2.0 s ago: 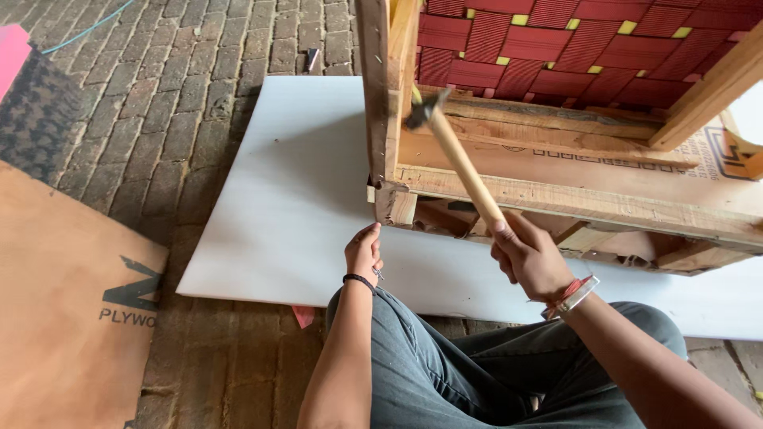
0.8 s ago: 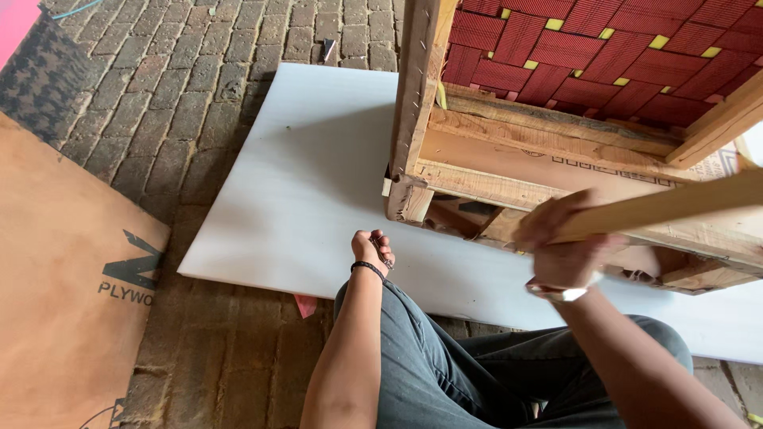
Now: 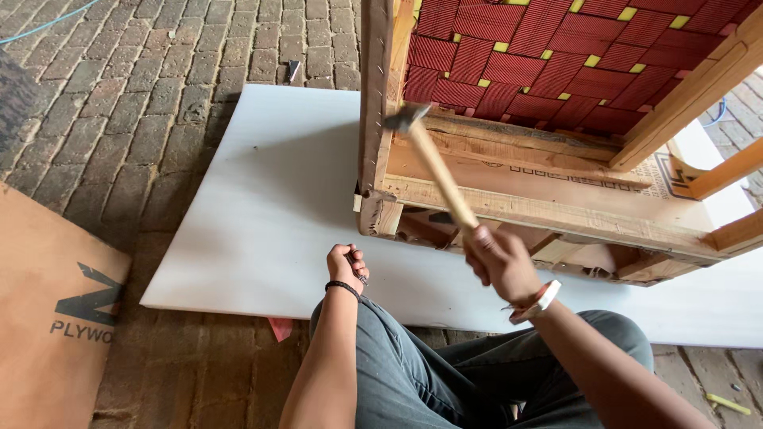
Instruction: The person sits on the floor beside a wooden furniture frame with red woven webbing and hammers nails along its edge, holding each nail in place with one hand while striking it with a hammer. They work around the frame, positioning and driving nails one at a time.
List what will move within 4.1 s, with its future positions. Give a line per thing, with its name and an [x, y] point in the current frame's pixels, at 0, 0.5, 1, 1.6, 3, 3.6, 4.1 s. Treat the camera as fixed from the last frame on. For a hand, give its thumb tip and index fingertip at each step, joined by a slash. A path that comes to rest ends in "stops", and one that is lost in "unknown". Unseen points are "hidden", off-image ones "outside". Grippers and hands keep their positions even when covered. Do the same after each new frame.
wooden-handled hammer: [444, 179] [435, 192] [467, 182] [495, 183] [631, 311] [627, 280] [667, 266]
handful of small dark nails: [355, 265] [357, 271] [354, 264] [362, 276] [552, 230] [554, 229] [561, 232]
left hand: [350, 246]/[350, 246] [348, 248]/[346, 249] [353, 246]/[353, 242] [358, 235]/[363, 243] [565, 232]/[565, 232] [569, 234]/[570, 234] [572, 236]/[570, 234]
right hand: [489, 227]/[476, 256] [480, 238]/[472, 266] [490, 223]/[476, 252] [500, 227]/[485, 249] [648, 374]/[625, 373] [655, 332]/[640, 351] [670, 322]/[649, 342]

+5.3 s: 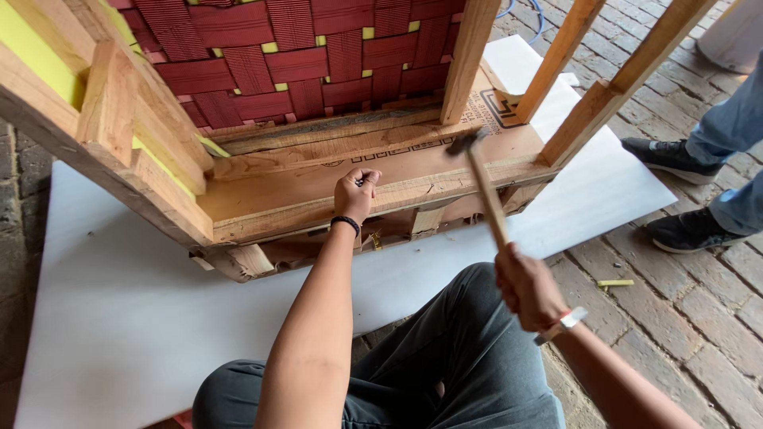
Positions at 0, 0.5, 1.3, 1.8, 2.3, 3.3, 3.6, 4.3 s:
wooden-handled hammer: [490, 203] [508, 206] [658, 230] [660, 220] [655, 205] [614, 156] [480, 228] [465, 237]
handful of small dark nails: [361, 181] [359, 179] [359, 180] [356, 180] [354, 182] [350, 188] [349, 189] [372, 269]
left hand: [377, 171]/[380, 176] [376, 168]/[379, 175] [374, 170]/[376, 176] [373, 169]/[375, 175] [371, 171]/[374, 176] [368, 177]/[370, 183] [367, 179]/[369, 184] [360, 244]/[365, 249]
right hand: [520, 244]/[510, 268] [529, 242]/[520, 270] [556, 218]/[539, 245] [584, 218]/[555, 235] [570, 223]/[544, 230] [588, 218]/[549, 231] [499, 253]/[497, 285] [483, 262]/[487, 295]

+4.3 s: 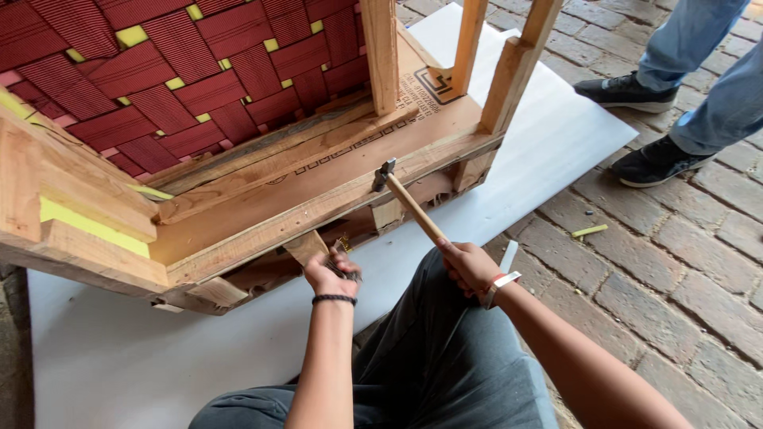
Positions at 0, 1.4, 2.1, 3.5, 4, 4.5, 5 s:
wooden-handled hammer: [420, 217] [521, 214] [534, 178] [564, 145] [528, 166] stops
handful of small dark nails: [340, 268] [452, 142] [472, 139] [408, 151] stops
left hand: [323, 247]/[328, 250] [468, 138]/[467, 137] [483, 134]/[485, 137] [422, 137]/[422, 140] stops
right hand: [441, 238]/[453, 269] [535, 252]/[531, 282] [553, 222]/[542, 229] [582, 189]/[568, 208] [562, 181]/[555, 204] [550, 183]/[548, 207] [557, 182]/[548, 207]

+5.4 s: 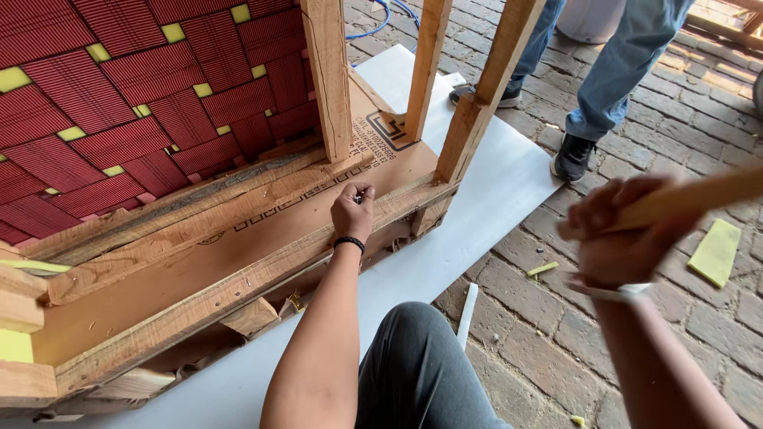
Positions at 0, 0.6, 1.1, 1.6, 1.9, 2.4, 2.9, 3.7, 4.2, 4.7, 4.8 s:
wooden-handled hammer: [691, 198] [476, 223] [471, 222] [479, 222] [465, 217] [443, 217] [413, 208] [422, 211] [429, 219] [430, 218] [423, 211]
handful of small dark nails: [359, 197] [358, 195] [355, 196] [357, 196] [353, 223] [336, 357] hidden hidden hidden hidden hidden
left hand: [371, 188]/[369, 190] [371, 185]/[369, 187] [371, 186]/[369, 188] [371, 186]/[369, 188] [370, 220]/[369, 220] [352, 350]/[349, 349] [377, 364]/[374, 374] [386, 366]/[386, 370] [423, 399]/[416, 405] [388, 379]/[389, 391] [364, 360]/[369, 372]
right hand: [656, 221]/[594, 212] [507, 230]/[504, 256] [500, 234]/[496, 258] [507, 226]/[505, 254] [486, 246]/[490, 275] [461, 234]/[466, 265] [427, 219]/[442, 249] [430, 216]/[444, 246] stops

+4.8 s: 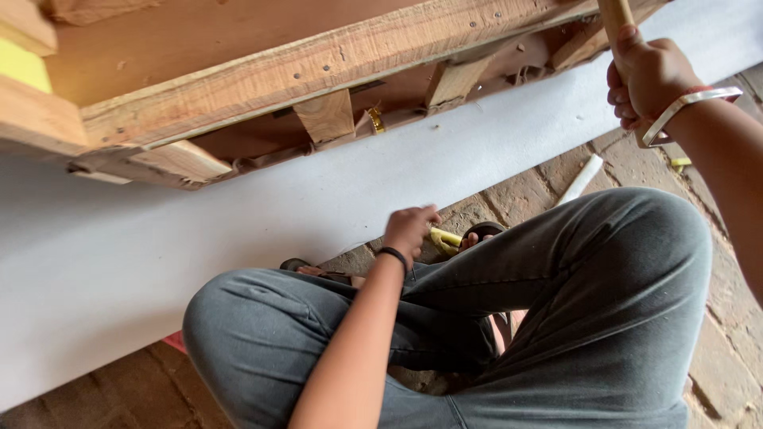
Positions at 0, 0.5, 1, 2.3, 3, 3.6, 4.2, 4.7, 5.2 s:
wooden-handled hammer: [616, 18] outside [378, 138] [336, 61] outside outside outside outside outside
handful of small dark nails: hidden [329, 238] [323, 236] outside outside outside outside outside hidden
left hand: [433, 211]/[435, 226] [308, 193]/[318, 208] [270, 186]/[292, 204] outside outside outside outside outside [157, 82]/[158, 67]
right hand: [624, 21]/[618, 83] [566, 25]/[555, 66] [372, 241]/[376, 237] [364, 177]/[354, 145] [265, 71]/[280, 97] [236, 29]/[244, 54] [226, 18]/[261, 68] outside/[223, 35] outside/[263, 17]

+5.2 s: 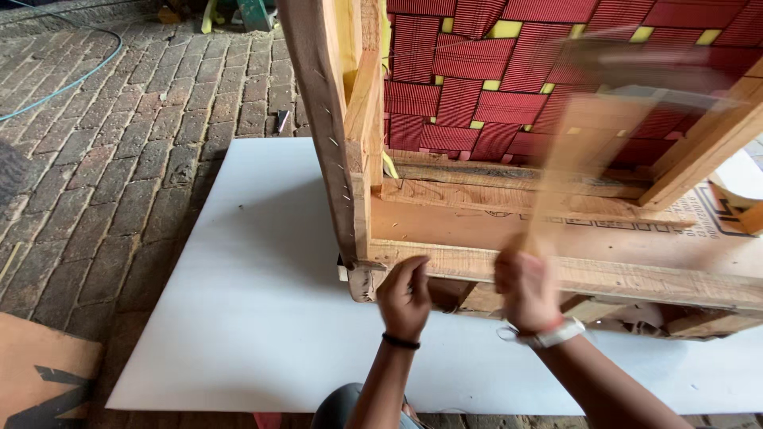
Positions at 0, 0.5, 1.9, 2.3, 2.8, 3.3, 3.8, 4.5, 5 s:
wooden-handled hammer: [558, 179] [521, 178] [670, 106] [452, 206] [488, 210] [460, 218] [453, 215] [469, 204] [464, 241]
handful of small dark nails: hidden hidden [399, 320] [395, 328] [400, 332] [398, 334] [401, 332] [396, 324] [401, 336]
left hand: [418, 263]/[422, 257] [384, 274]/[385, 272] [395, 277]/[389, 270] [392, 281]/[385, 270] [398, 283]/[392, 268] [394, 283]/[392, 269] [394, 289]/[397, 296] [381, 295]/[384, 290] [396, 288]/[398, 295]
right hand: [524, 254]/[510, 265] [506, 240]/[494, 248] [600, 240]/[562, 249] [500, 265]/[493, 292] [522, 247]/[518, 283] [490, 246]/[491, 283] [483, 234]/[483, 266] [509, 257]/[504, 289] [496, 278]/[504, 309]

